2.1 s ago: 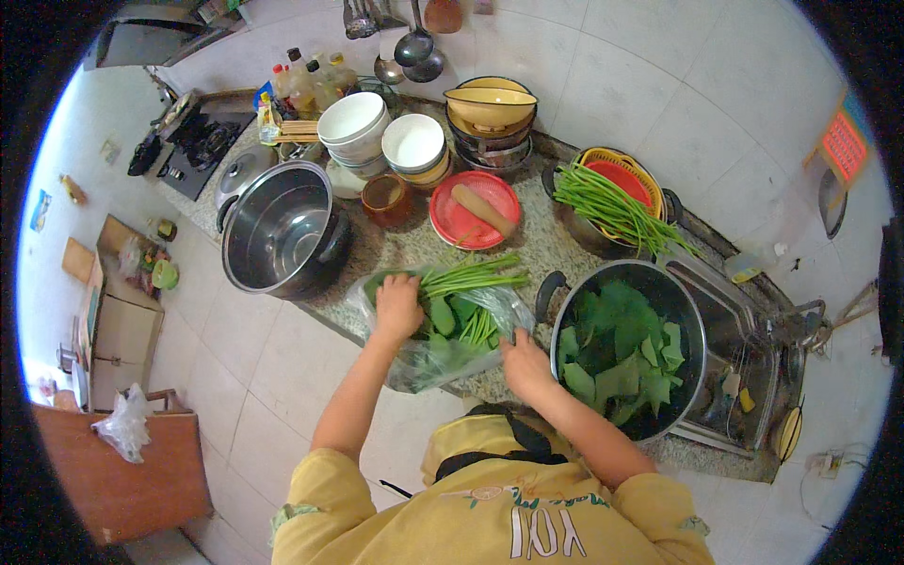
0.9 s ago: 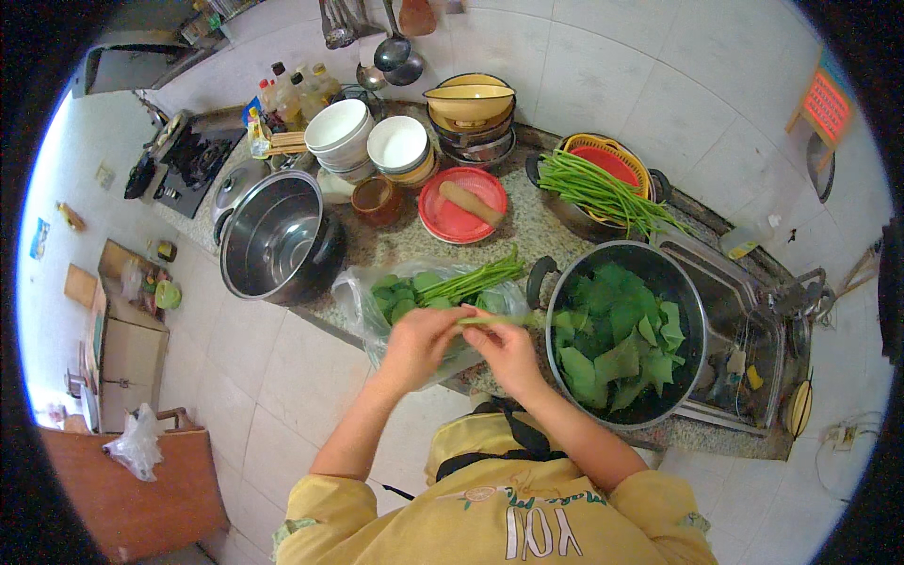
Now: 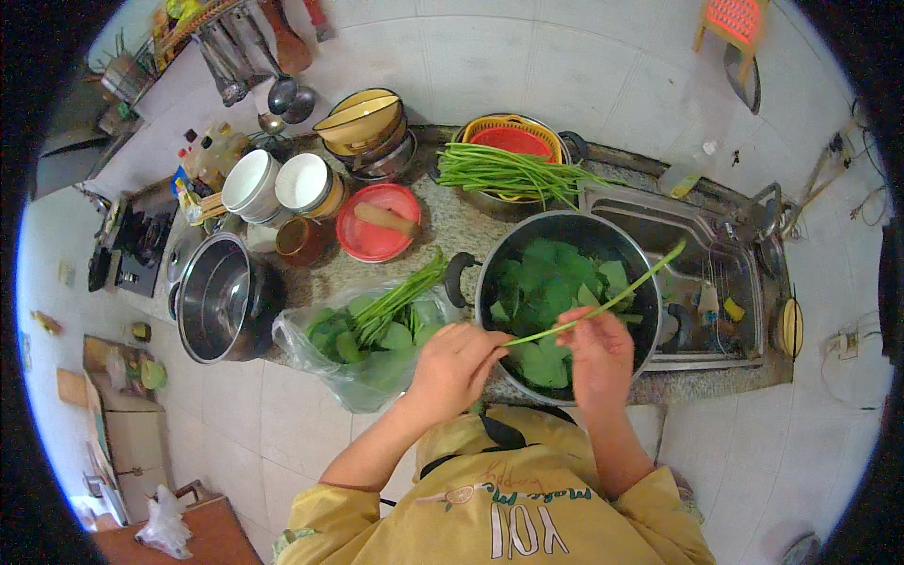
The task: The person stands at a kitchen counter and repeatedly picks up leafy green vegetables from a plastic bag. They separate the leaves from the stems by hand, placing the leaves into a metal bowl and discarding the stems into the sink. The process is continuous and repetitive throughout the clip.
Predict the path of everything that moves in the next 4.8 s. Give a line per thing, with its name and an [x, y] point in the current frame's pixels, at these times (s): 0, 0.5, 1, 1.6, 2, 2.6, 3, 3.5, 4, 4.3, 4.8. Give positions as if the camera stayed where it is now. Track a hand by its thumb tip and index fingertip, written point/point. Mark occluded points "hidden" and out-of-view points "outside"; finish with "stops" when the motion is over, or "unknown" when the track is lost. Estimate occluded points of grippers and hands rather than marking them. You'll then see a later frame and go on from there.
long green stem with a single leaf: [586, 316] [643, 316] [632, 321] [631, 328] [633, 320] [641, 316] [647, 309] [676, 301] [682, 317] [687, 323] [698, 330]
left hand: [502, 355]/[505, 340] [521, 331]/[544, 296] [575, 351]/[578, 326] [577, 334]/[590, 326] [592, 358]/[598, 330] [589, 366]/[600, 367] [568, 356]/[583, 355] [510, 308]/[526, 321] [578, 268]/[585, 247] [603, 284]/[613, 280] [628, 293]/[640, 304]
right hand: [580, 321]/[569, 317] [680, 309]/[672, 299] [659, 305]/[652, 297] [656, 307]/[651, 300] [660, 305]/[655, 300] [673, 299]/[666, 291] [679, 297]/[670, 290] [734, 301]/[725, 294] [735, 314]/[727, 305] [744, 320]/[733, 311] [749, 325]/[741, 314]

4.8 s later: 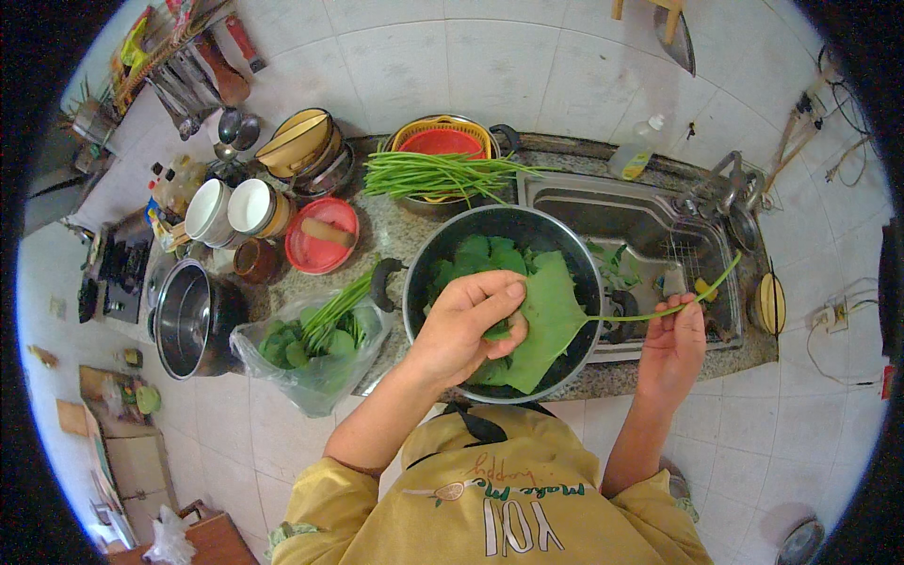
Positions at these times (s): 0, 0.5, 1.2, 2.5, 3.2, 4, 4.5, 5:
long green stem with a single leaf: [621, 319] [670, 332] [735, 345] [677, 281] [662, 277] [652, 270] [653, 267] [644, 266]
left hand: [518, 286]/[537, 297] [566, 321]/[564, 307] [600, 226]/[606, 232] [630, 306]/[642, 333] [596, 326]/[608, 334] [571, 311]/[591, 323] [567, 324]/[577, 331] [554, 319]/[573, 326]
right hand: [696, 308]/[685, 297] [719, 334]/[711, 326] [766, 356]/[764, 349] [711, 270]/[703, 266] [695, 264]/[685, 261] [684, 259]/[675, 255] [683, 255]/[675, 253] [660, 257]/[652, 255]

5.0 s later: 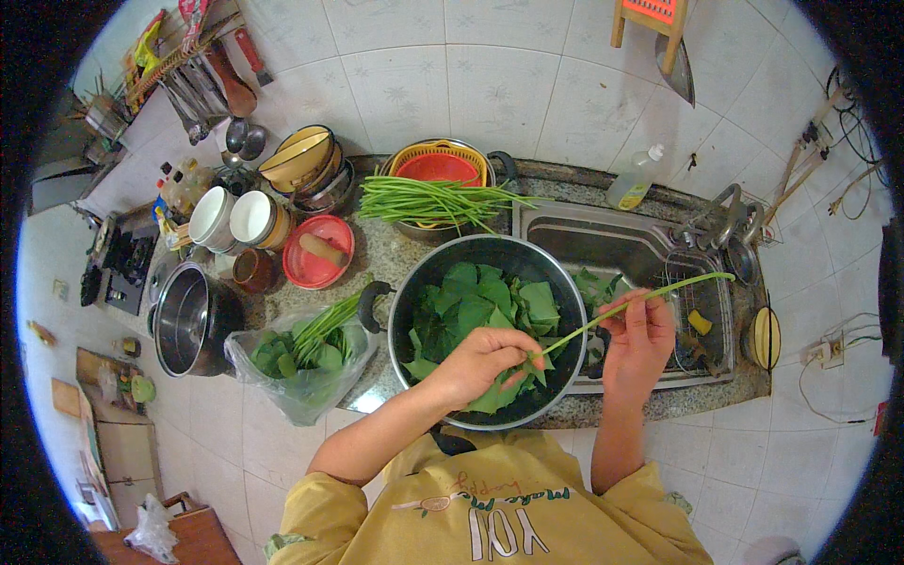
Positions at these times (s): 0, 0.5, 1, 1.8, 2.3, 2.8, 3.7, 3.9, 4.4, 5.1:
long green stem with a single leaf: [621, 307] [637, 308] [633, 307] [633, 311] [658, 317] [711, 347] [540, 309] [484, 274] [435, 183] [427, 191]
left hand: [526, 354]/[545, 362] [471, 306]/[483, 302] [457, 312]/[469, 292] [481, 341]/[488, 310] [568, 363]/[578, 363] [611, 292]/[617, 283] [468, 282]/[481, 277] [362, 328]/[380, 323] [320, 412]/[335, 409] [333, 372]/[338, 368]
right hand: [638, 298]/[631, 295] [649, 302]/[640, 300] [668, 301]/[663, 290] [654, 306]/[648, 301] [666, 317]/[662, 314] [691, 344]/[689, 344] [561, 327]/[565, 320] [516, 285]/[517, 279] [441, 182]/[444, 177] [441, 191]/[448, 184]

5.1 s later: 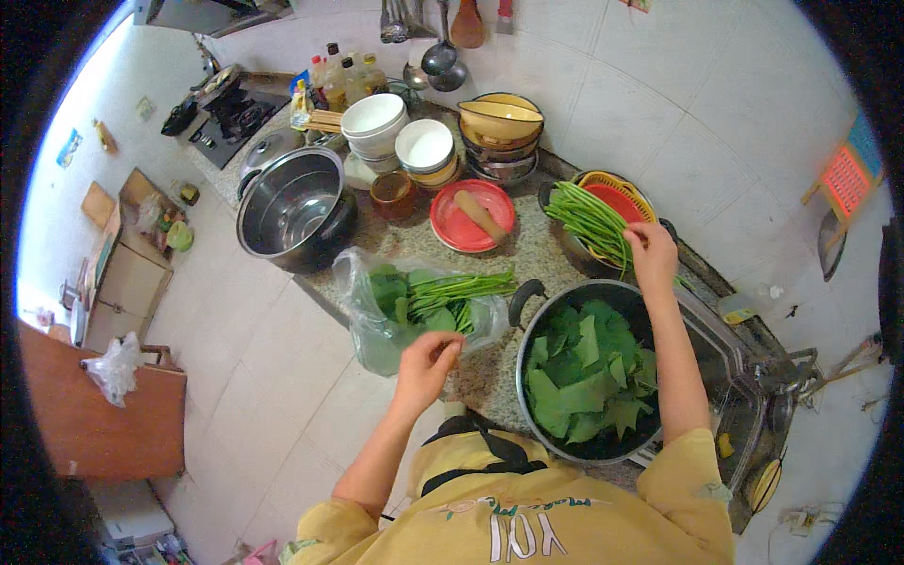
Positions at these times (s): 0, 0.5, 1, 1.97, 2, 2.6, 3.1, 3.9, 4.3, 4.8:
small bunch of broad-leaved green stems: hidden [440, 296] [437, 254] [551, 325] [550, 327] [602, 385] [621, 400] [623, 399] [626, 397] [658, 404]
left hand: [454, 343]/[459, 341] [436, 300]/[432, 292] [429, 272]/[422, 264] [425, 293]/[424, 281] [429, 287]/[429, 274] [561, 402]/[576, 316] [558, 361]/[562, 296] [581, 376]/[575, 306] [574, 377]/[579, 314] [535, 319]/[548, 310]
right hand: [628, 234]/[634, 231] [623, 367]/[626, 362] [582, 369]/[585, 352] [592, 312]/[580, 318] [600, 315]/[587, 321] [649, 361]/[642, 358] [672, 381]/[672, 373] [681, 383]/[679, 374] [684, 384]/[684, 377] [717, 410]/[721, 407]

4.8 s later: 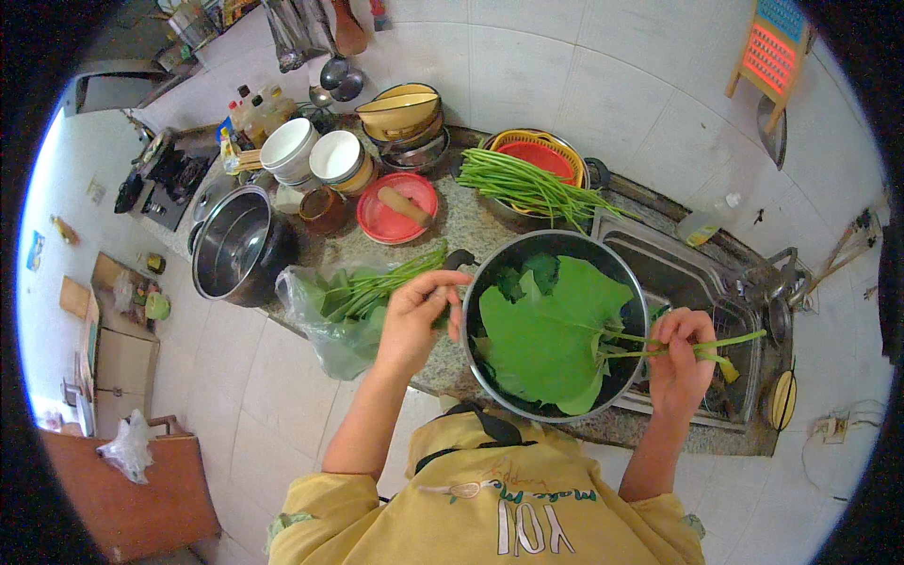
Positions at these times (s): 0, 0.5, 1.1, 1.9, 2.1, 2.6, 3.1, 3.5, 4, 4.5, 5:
small bunch of broad-leaved green stems: [605, 342] [644, 369] [715, 387] [703, 365] [695, 365] [684, 347] [697, 350] [703, 354] [708, 353] [716, 358] [719, 352]
left hand: [452, 285]/[467, 274] [543, 321]/[557, 318] [687, 279]/[692, 278] [626, 392]/[659, 376] [626, 389]/[658, 378] [620, 336]/[624, 334] [637, 366]/[652, 341] [654, 365]/[659, 349] [681, 337]/[686, 332] [666, 277]/[674, 277] [680, 269]/[683, 257]
right hand: [677, 334]/[683, 330] [676, 379]/[680, 383] [753, 416]/[749, 416] [754, 370]/[738, 369] [749, 364]/[733, 363] [734, 359]/[726, 355] [697, 358]/[696, 359] [711, 361]/[713, 358] [712, 367]/[720, 365] [738, 376]/[733, 373] [730, 378]/[724, 374]

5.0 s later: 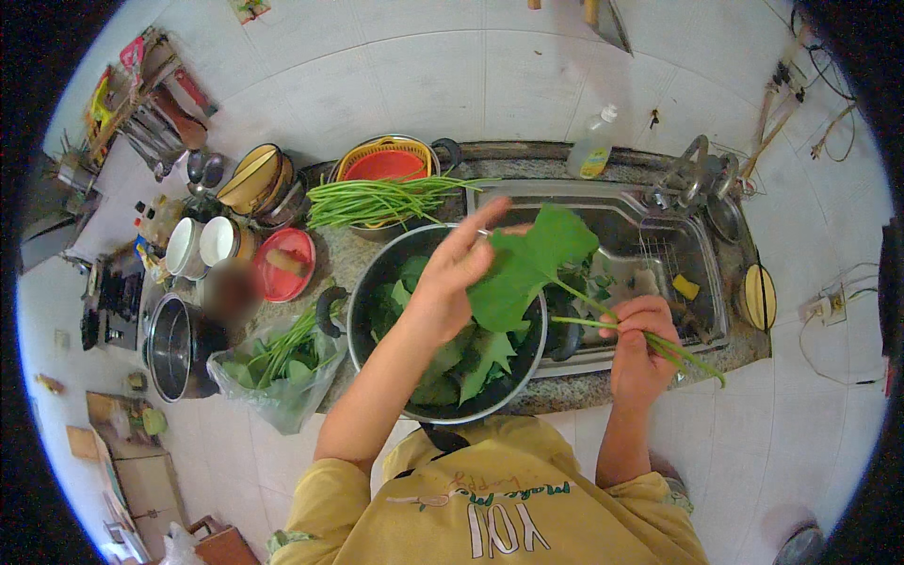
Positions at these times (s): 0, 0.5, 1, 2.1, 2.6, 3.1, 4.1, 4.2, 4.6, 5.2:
small bunch of broad-leaved green stems: [593, 305] [561, 329] [552, 330] [634, 324] [665, 323] [677, 311] [620, 287] [605, 287] [553, 286] [432, 240]
torn green leaf: hidden hidden hidden hidden hidden hidden [462, 306] [447, 312] [439, 340] [386, 381]
left hand: [482, 236]/[515, 212] [483, 309]/[481, 283] [464, 300]/[468, 293] [527, 245]/[531, 240] [585, 256]/[593, 243] [611, 301]/[617, 291] [443, 277]/[456, 257] [428, 285]/[441, 263] [418, 321]/[420, 300] [370, 341]/[379, 340]
right hand: [625, 329]/[620, 325] [567, 348]/[573, 340] [557, 341]/[563, 326] [672, 326]/[674, 324] [690, 325]/[694, 317] [678, 308]/[679, 303] [621, 283]/[620, 275] [611, 282]/[608, 273] [526, 298]/[532, 284] [445, 281]/[440, 242]

